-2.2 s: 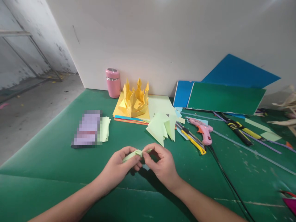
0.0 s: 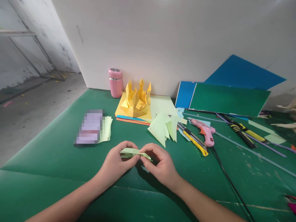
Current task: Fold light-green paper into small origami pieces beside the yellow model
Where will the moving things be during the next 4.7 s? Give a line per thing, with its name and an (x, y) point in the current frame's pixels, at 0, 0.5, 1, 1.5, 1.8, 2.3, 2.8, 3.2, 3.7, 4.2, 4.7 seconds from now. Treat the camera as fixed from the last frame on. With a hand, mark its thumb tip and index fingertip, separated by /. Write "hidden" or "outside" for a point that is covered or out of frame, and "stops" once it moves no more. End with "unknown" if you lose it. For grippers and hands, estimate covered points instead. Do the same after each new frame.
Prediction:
left hand: (141, 156)/(137, 153) (142, 154)/(134, 143) (143, 153)/(135, 138) (143, 154)/(135, 143) (143, 158)/(135, 144) (144, 158)/(134, 142) (145, 161)/(137, 143) (144, 162)/(138, 144) (144, 159)/(136, 143) stops
right hand: (143, 157)/(140, 155) (142, 158)/(140, 159) (144, 154)/(144, 159) (140, 156)/(144, 151) (141, 154)/(143, 151) (142, 158)/(141, 145) (141, 160)/(140, 147) (143, 160)/(141, 156) (141, 159)/(142, 156) (139, 161)/(140, 155) (139, 159)/(142, 150)

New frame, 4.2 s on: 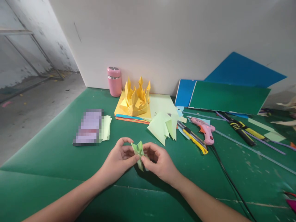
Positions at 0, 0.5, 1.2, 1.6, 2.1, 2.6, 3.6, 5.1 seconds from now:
left hand: (143, 156)/(133, 144) (144, 156)/(134, 142) (145, 157)/(137, 143) (143, 157)/(135, 145) (144, 156)/(134, 144) (142, 149)/(130, 144) (143, 154)/(141, 151) (143, 155)/(135, 151)
right hand: (138, 160)/(140, 154) (138, 158)/(141, 149) (141, 157)/(142, 153) (139, 158)/(144, 156) (140, 157)/(146, 157) (145, 147)/(142, 153) (139, 154)/(144, 157) (139, 160)/(141, 151)

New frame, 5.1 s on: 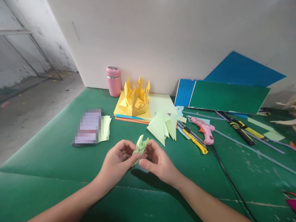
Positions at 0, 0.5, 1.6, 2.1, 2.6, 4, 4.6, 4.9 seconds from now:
left hand: (142, 155)/(134, 151) (143, 158)/(139, 154) (144, 153)/(143, 155) (145, 155)/(136, 149) (142, 151)/(142, 150) (139, 151)/(136, 147) (139, 151)/(138, 144) (135, 150)/(138, 146)
right hand: (139, 160)/(141, 151) (143, 152)/(144, 152) (141, 152)/(139, 147) (141, 150)/(141, 152) (143, 151)/(146, 150) (143, 151)/(141, 155) (147, 147)/(145, 151) (149, 145)/(146, 149)

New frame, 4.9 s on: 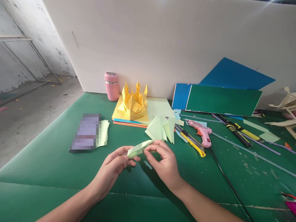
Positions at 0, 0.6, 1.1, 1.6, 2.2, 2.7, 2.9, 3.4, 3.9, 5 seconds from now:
small light-green origami piece: (140, 149) (137, 151) (139, 152) (137, 156) (139, 156) (137, 159) (136, 160) (135, 163) (135, 165) (135, 165)
left hand: (133, 155)/(136, 151) (139, 157)/(132, 154) (143, 162)/(136, 158) (145, 163)/(133, 159) (142, 163)/(137, 155) (137, 160)/(136, 157) (135, 161)/(136, 158) (131, 161)/(132, 168) (132, 159)/(134, 164) (131, 171)/(135, 163)
right hand: (147, 150)/(144, 153) (144, 155)/(141, 159) (146, 153)/(144, 157) (143, 154)/(141, 158) (144, 155)/(143, 158) (143, 158)/(141, 161) (143, 158)/(141, 163) (141, 160)/(138, 165) stops

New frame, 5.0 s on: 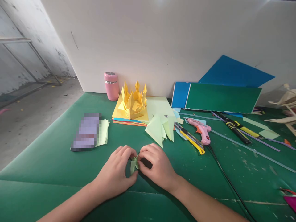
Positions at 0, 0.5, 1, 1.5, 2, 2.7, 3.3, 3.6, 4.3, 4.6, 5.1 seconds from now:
small light-green origami piece: (135, 163) (135, 162) (135, 161) (135, 162) (136, 164) (130, 145) (127, 138) (119, 122) (119, 125) stops
light-green square paper sheet: (155, 130) (155, 130) (155, 130) (155, 130) (155, 130) (155, 128) (149, 132) (151, 133) (137, 152) (138, 164) (139, 162)
left hand: (131, 168)/(135, 161) (128, 163)/(134, 163) (128, 161)/(133, 161) (131, 158)/(132, 164) (134, 158)/(134, 162) (124, 143)/(124, 147) (122, 139)/(122, 142) (116, 123)/(116, 125) (129, 138)/(128, 137) (135, 153)/(130, 144) (135, 150)/(137, 150)
right hand: (139, 159)/(138, 164) (139, 160)/(138, 164) (140, 161)/(138, 164) (138, 160)/(137, 164) (138, 158)/(138, 164) (152, 142)/(146, 139) (155, 143)/(149, 130) (156, 144)/(151, 130) (147, 162)/(134, 153) (142, 164)/(132, 157) (150, 150)/(137, 149)

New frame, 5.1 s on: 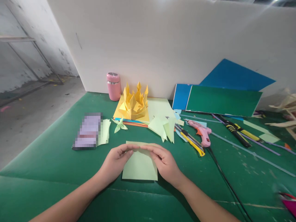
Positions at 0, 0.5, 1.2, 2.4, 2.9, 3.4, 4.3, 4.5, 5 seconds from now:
light-green square paper sheet: (140, 162) (137, 153) (143, 152) (141, 163) (141, 164) (141, 162) (142, 164) (142, 165) (141, 162)
left hand: (136, 150)/(138, 150) (136, 152)/(134, 141) (138, 158)/(137, 155) (138, 157)/(141, 159) (140, 158)/(142, 162) (140, 158)/(142, 162) (138, 157)/(143, 164) (138, 158)/(146, 163) (138, 159)/(144, 160)
right hand: (151, 151)/(138, 149) (148, 159)/(137, 154) (146, 155)/(145, 155) (146, 153)/(146, 156) (145, 155)/(145, 158) (149, 149)/(147, 156) (147, 150)/(147, 158) (147, 151)/(146, 158) (145, 154)/(144, 146)

